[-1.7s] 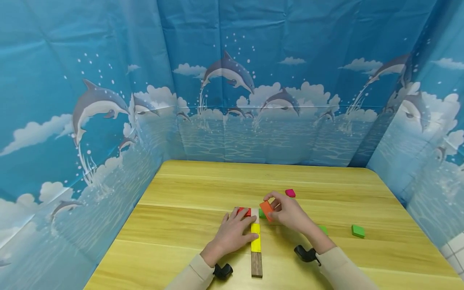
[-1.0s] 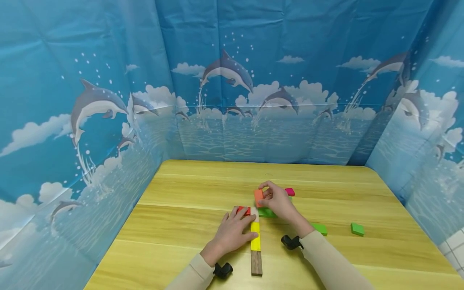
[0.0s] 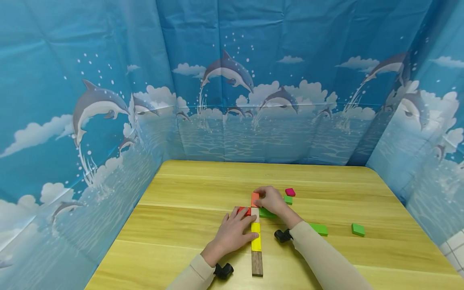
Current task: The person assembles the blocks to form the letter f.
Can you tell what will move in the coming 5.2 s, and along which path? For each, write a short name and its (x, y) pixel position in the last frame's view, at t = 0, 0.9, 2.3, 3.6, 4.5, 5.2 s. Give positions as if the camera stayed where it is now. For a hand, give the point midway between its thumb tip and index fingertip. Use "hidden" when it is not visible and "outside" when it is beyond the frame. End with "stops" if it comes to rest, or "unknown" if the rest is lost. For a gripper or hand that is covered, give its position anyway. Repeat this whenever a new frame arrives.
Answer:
long green block: (318, 230) (318, 230) (318, 230) (318, 227) (316, 217) (305, 201)
right hand: (260, 197) (261, 197) (306, 208) (320, 227) (318, 217) (308, 200)

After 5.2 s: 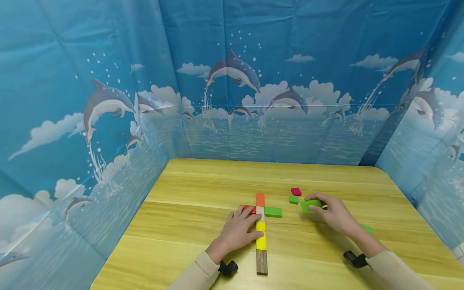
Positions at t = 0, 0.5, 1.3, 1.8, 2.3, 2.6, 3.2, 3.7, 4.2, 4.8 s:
long green block: (311, 205) (299, 196) (280, 188) (274, 189) (270, 189) (267, 189) stops
right hand: (314, 203) (301, 195) (283, 187) (278, 187) (275, 186) (273, 185) (272, 185) (274, 182) (284, 182) (296, 187)

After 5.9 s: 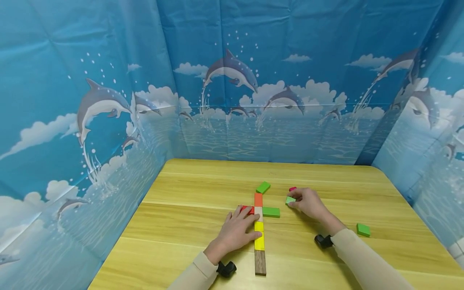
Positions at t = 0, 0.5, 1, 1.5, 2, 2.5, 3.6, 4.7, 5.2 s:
small green square block: (290, 201) (290, 202) (289, 198) (285, 193) (280, 187) (278, 183) (273, 183) stops
right hand: (295, 199) (295, 200) (294, 197) (291, 191) (286, 186) (282, 182) (280, 180) (288, 178) (296, 182)

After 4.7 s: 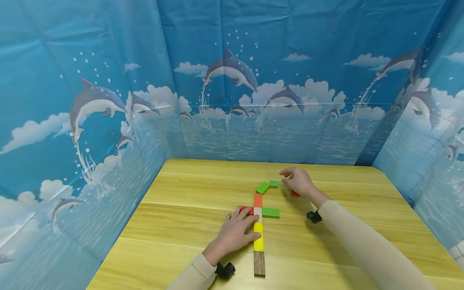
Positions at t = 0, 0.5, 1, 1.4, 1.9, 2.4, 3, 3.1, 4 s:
magenta square block: (295, 193) (295, 193) (296, 192) (296, 192) (297, 192) (297, 193) (296, 193) (295, 193) (286, 189)
right hand: (288, 177) (297, 181) (304, 187) (304, 189) (304, 191) (304, 192) (301, 190) (301, 190) (293, 189)

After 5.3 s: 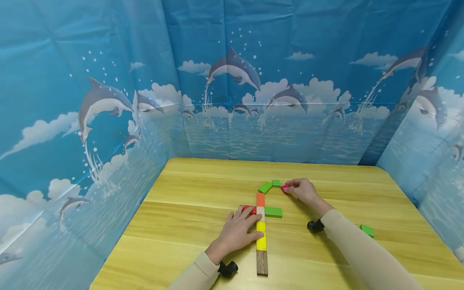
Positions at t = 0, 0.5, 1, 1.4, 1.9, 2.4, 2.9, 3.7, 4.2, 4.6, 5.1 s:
right hand: (292, 187) (293, 185) (296, 183) (301, 182) (313, 184) (331, 191) (348, 203) (367, 226) (367, 231) (368, 232) (363, 227)

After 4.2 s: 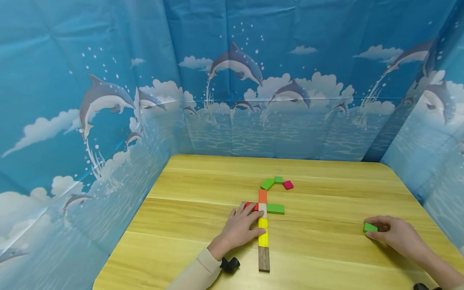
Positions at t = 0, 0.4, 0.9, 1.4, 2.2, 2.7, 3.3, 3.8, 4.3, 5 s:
short green block: (370, 228) (371, 228) (368, 225) (360, 219) (338, 206) (323, 200) (308, 194) (300, 192) (297, 191) (295, 193)
right hand: (372, 227) (372, 227) (367, 223) (360, 217) (339, 205) (325, 200) (311, 193) (304, 192) (301, 192) (301, 193)

